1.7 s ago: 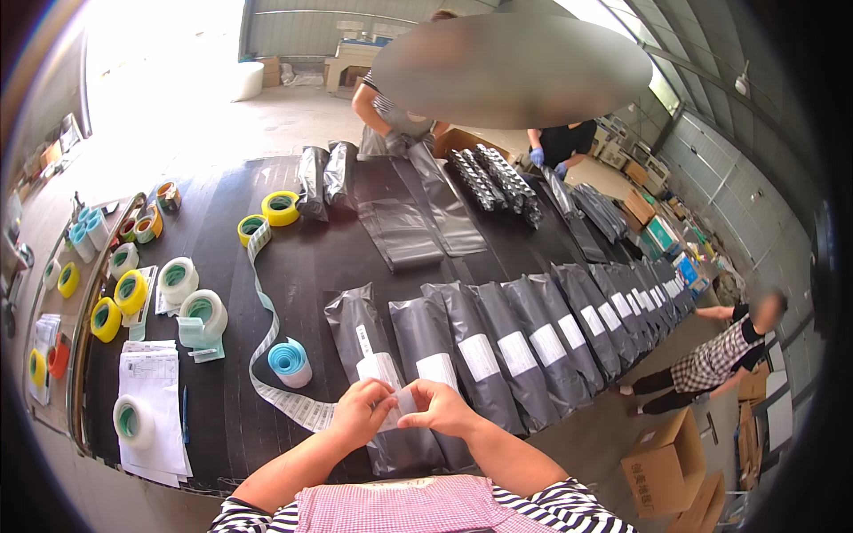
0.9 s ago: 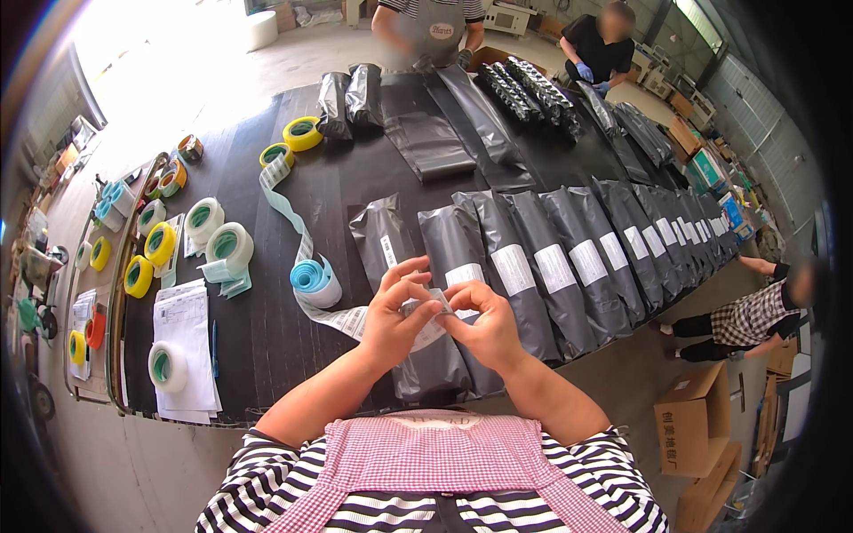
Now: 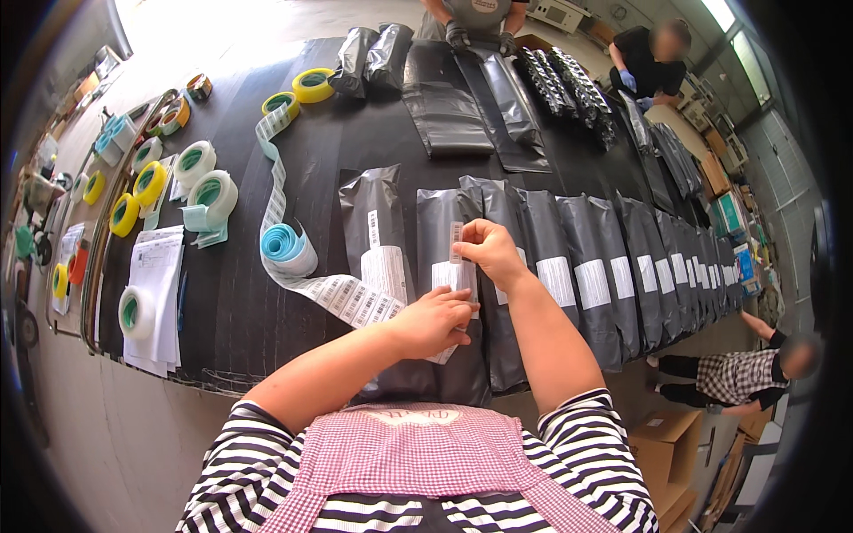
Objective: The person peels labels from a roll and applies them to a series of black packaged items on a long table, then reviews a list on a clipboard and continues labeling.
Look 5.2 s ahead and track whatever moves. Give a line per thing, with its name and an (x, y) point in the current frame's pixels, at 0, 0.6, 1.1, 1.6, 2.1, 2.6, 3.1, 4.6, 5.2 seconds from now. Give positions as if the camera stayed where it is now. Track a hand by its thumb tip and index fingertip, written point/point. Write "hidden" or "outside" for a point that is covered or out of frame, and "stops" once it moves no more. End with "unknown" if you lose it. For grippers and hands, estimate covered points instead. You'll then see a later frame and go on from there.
long strip of barcode labels: (309, 286) (314, 289) (317, 289) (310, 290) (314, 300) (334, 290) (369, 285) (425, 242) (435, 235)
small barcode sticker: hidden hidden hidden hidden hidden (481, 304) (505, 227) (512, 231) (512, 231)
left hand: (463, 339)/(458, 328) (459, 343)/(449, 331) (459, 344)/(448, 332) (456, 343)/(446, 332) (462, 308)/(443, 299) (468, 307)/(452, 296) (514, 344)/(504, 332) (523, 290)/(504, 286) (529, 288)/(507, 282)
right hand: (454, 245)/(459, 240) (450, 245)/(454, 239) (449, 257)/(452, 238) (439, 238)/(457, 204) (460, 328)/(464, 309) (479, 310)/(485, 308) (505, 232)/(505, 226) (513, 302)/(521, 294) (534, 286)/(535, 284)

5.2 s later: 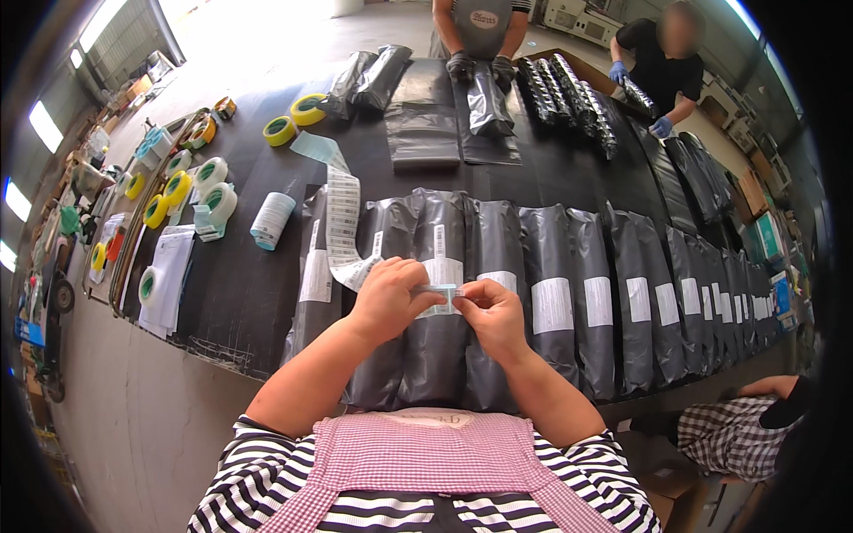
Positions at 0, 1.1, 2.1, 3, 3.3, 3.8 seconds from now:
long strip of barcode labels: (343, 240) (393, 269) (344, 213) (235, 231) (204, 224) (199, 228)
blue-backed label roll: (272, 220) (272, 220) (272, 220) (273, 228) (230, 169) (215, 193)
small barcode sticker: (452, 297) (495, 259) (472, 248) stops
left hand: (442, 300)/(417, 291) (495, 349)/(484, 339) (413, 257)/(394, 250) (264, 309)/(256, 295) (219, 300)/(217, 291) (217, 292)/(214, 288)
right hand: (455, 299)/(459, 298) (494, 261)/(497, 253) (475, 221)/(475, 218) (270, 229)/(278, 217) (224, 178)/(232, 167) (216, 202)/(198, 174)

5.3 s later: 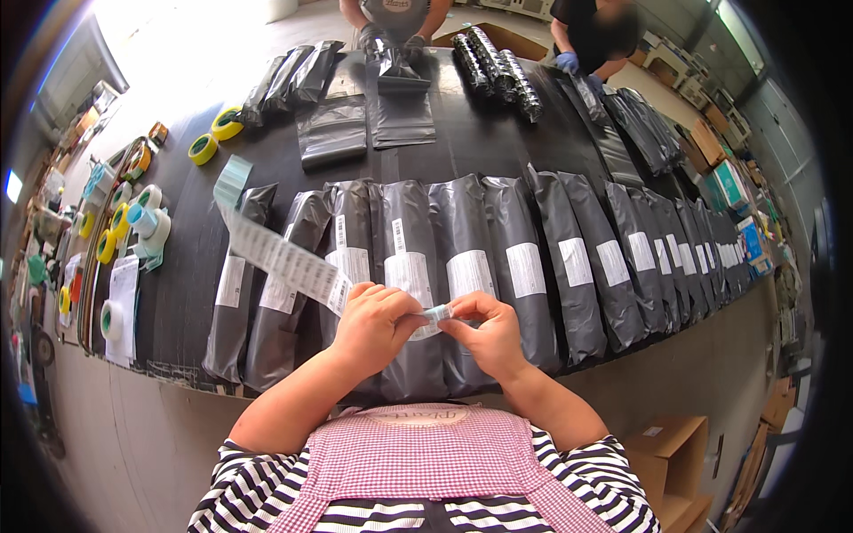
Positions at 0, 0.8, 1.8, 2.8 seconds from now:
long strip of barcode labels: (293, 264) (328, 215) (338, 241) (355, 235)
small barcode sticker: (444, 313) (457, 235) stops
left hand: (419, 319)/(410, 315) (484, 337)/(474, 328) (474, 309)/(459, 301) (461, 292)/(448, 283)
right hand: (442, 319)/(447, 316) (459, 239)/(465, 213) (479, 256)/(477, 240) (473, 308)/(483, 301)

